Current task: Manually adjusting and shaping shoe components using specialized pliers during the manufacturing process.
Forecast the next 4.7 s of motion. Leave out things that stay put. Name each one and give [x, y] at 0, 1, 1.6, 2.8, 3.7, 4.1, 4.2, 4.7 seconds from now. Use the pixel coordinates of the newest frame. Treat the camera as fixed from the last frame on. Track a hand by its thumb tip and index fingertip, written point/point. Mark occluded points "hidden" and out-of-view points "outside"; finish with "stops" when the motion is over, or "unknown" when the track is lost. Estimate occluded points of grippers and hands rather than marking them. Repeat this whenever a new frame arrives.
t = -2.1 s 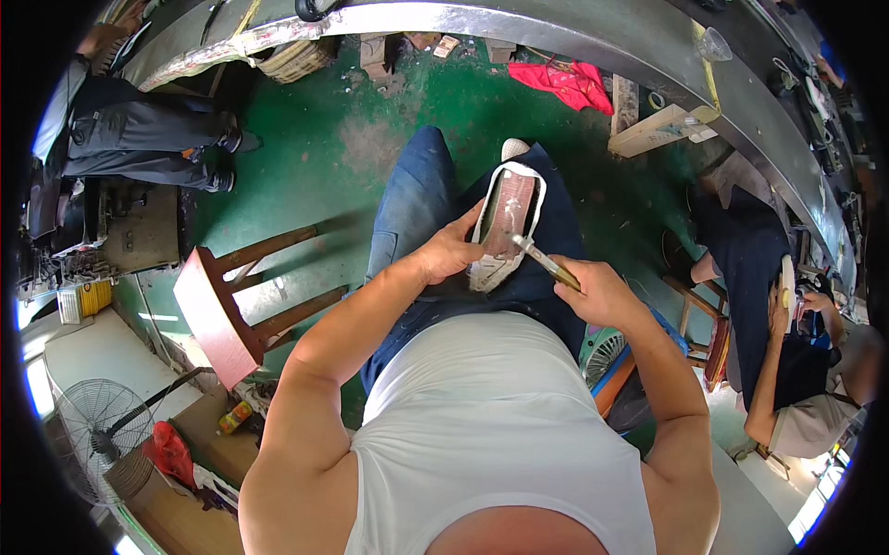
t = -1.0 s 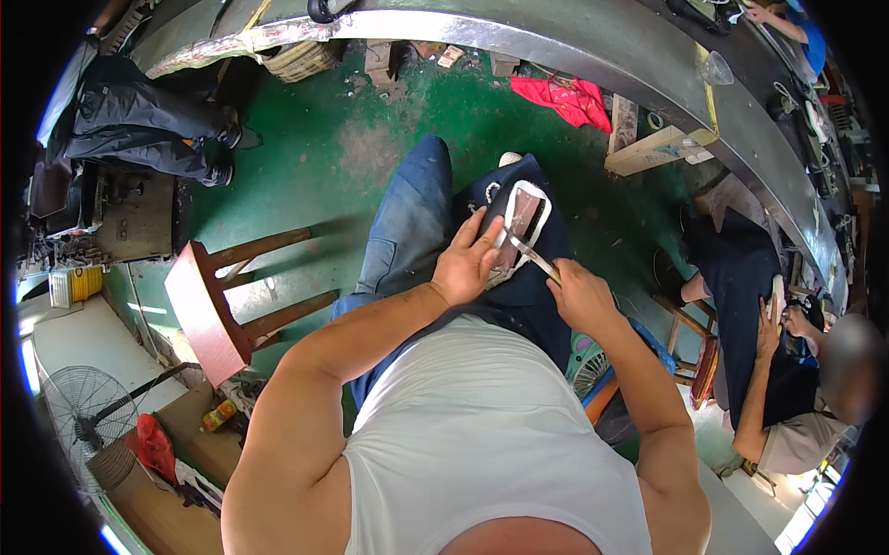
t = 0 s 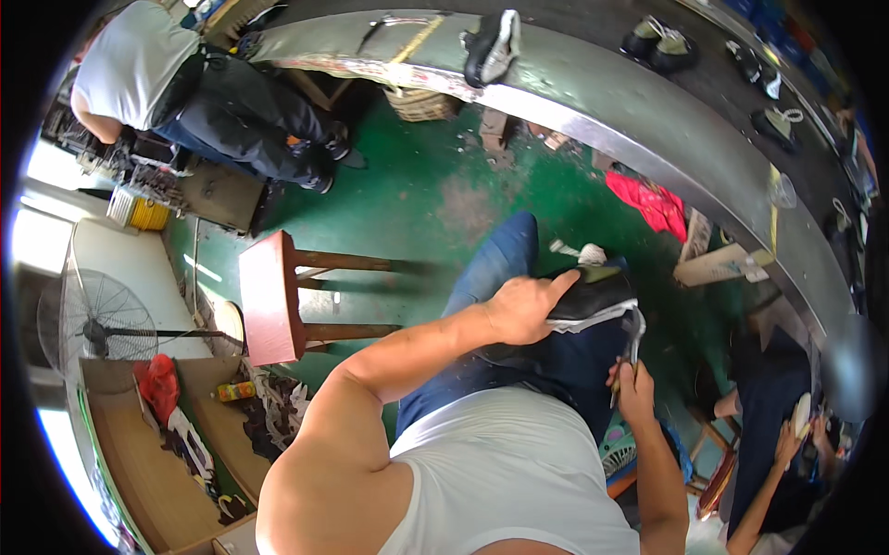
metal lasting pliers: [632, 347] [588, 349] [590, 348] [597, 327] [612, 347] stops
black and olive shoe on last: [589, 298] [567, 337] [563, 329] [572, 335] [597, 154] outside [608, 16] [601, 21]
left hand: [553, 323]/[574, 270] [548, 328]/[552, 317] [553, 327]/[556, 294] [561, 341]/[555, 299] [559, 163]/[555, 134] [599, 19]/[594, 9] [592, 33]/[592, 29] [478, 10]/[476, 21]
right hand: [620, 364]/[615, 367] [596, 382]/[606, 376] [596, 367]/[601, 349] [601, 339]/[608, 352] [617, 356]/[598, 364] [623, 347]/[597, 360] stops

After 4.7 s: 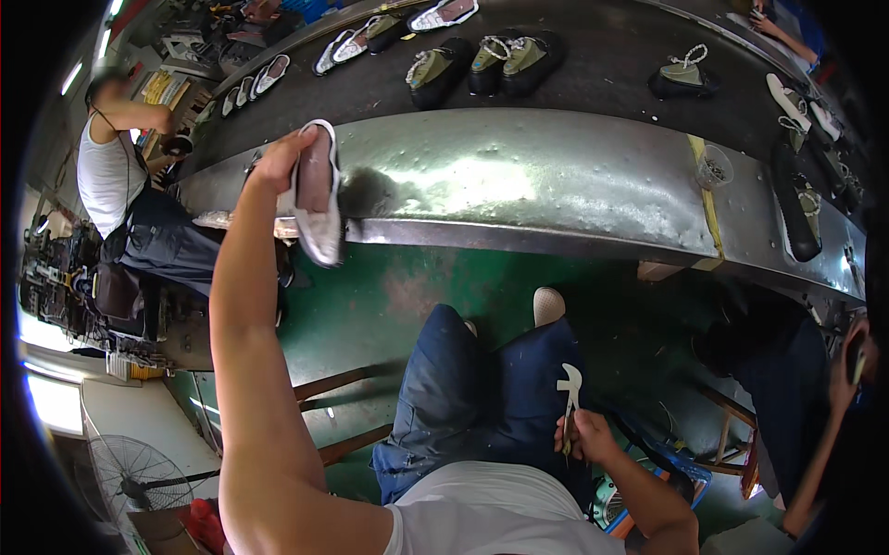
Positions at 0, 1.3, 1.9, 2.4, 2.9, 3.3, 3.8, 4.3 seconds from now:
metal lasting pliers: [571, 401] [510, 399] [524, 399] [538, 386] [545, 395] [533, 344] [569, 417] [539, 432]
black and olive shoe on last: [317, 191] [481, 404] [502, 439] [513, 432] [507, 446] [496, 447] [521, 407] [525, 413]
left hand: [311, 134]/[320, 141] [474, 378]/[477, 348] [490, 464]/[485, 423] [494, 458]/[505, 405] [509, 477]/[495, 422] [495, 474]/[479, 426] [500, 431]/[489, 412] [497, 427]/[487, 433]
right hand: [579, 408]/[559, 425] [517, 421]/[518, 406] [512, 424]/[506, 406] [524, 410]/[517, 399] [525, 432]/[530, 418] [542, 363]/[550, 350] [565, 445]/[565, 435] [546, 456]/[559, 452]

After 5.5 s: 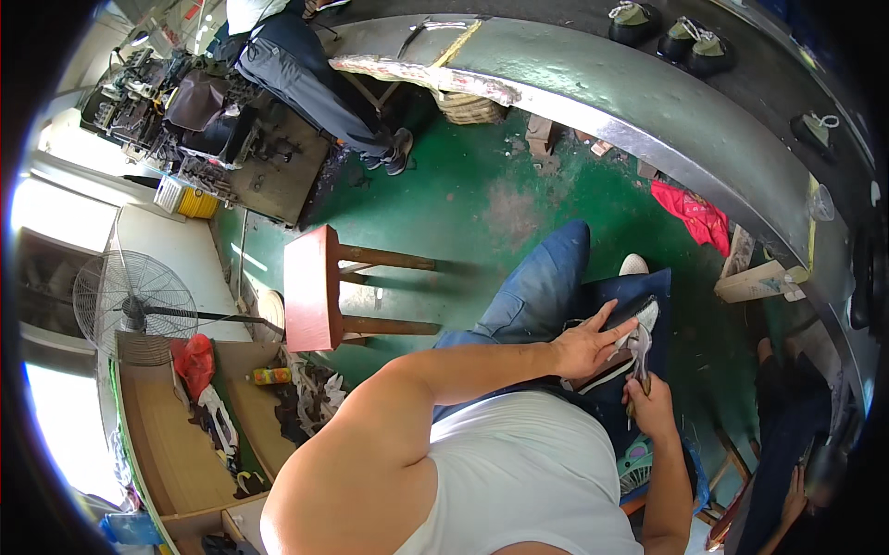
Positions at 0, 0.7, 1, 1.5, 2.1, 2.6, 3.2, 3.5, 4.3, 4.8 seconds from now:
metal lasting pliers: [642, 364] [645, 330] [627, 345] [649, 356] [666, 356] [622, 370] [597, 366] [627, 349] [625, 330] [662, 304]
black and olive shoe on last: [615, 345] [614, 343] [610, 338] [604, 341] [614, 333] [605, 336] [601, 333] [607, 333] [603, 334] [612, 300]
left hand: [608, 348]/[630, 317] [605, 355]/[624, 322] [603, 350]/[600, 296] [619, 336]/[612, 301] [622, 341]/[616, 306] [579, 359]/[598, 312] [580, 307]/[589, 317] [590, 322]/[596, 306] [600, 339]/[596, 311] [595, 305]/[620, 247]
right hand: [631, 382]/[629, 385] [647, 339]/[647, 357] [627, 362]/[636, 367] [641, 368]/[636, 373] [660, 366]/[649, 368] [626, 395]/[635, 369] [607, 391]/[615, 382] [627, 380]/[640, 361] [630, 356]/[637, 361] [653, 303]/[634, 311]

